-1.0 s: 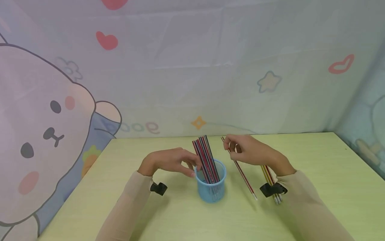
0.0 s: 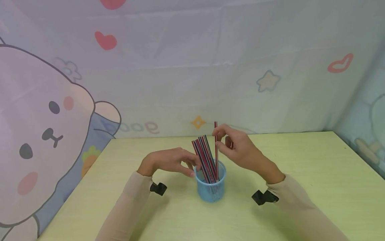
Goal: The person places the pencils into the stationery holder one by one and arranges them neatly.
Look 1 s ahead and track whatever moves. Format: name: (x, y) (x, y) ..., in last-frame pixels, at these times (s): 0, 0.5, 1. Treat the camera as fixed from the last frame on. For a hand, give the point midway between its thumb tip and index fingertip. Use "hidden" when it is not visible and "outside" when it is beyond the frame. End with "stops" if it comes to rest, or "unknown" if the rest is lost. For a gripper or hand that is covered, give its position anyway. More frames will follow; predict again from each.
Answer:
red striped pencil: (217, 157) (208, 169) (205, 166)
right hand: (213, 139) (202, 153) (214, 144)

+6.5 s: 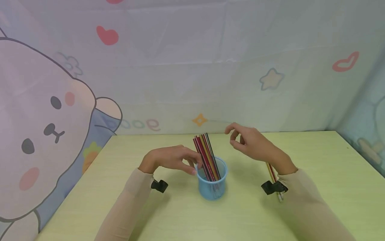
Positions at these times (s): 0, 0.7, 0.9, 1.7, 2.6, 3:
yellow striped pencil: (271, 175) (271, 175) (271, 175) (268, 179) (251, 181) (241, 159)
right hand: (225, 137) (249, 146) (254, 150) (251, 160) (233, 157) (231, 142)

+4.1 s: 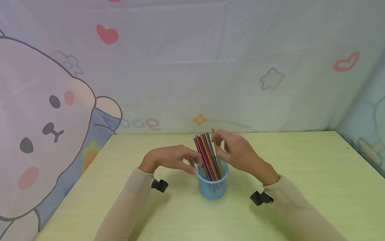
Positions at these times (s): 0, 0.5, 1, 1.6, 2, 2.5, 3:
red striped pencil: hidden hidden (263, 178) (263, 178) (263, 179) (255, 179) (242, 158)

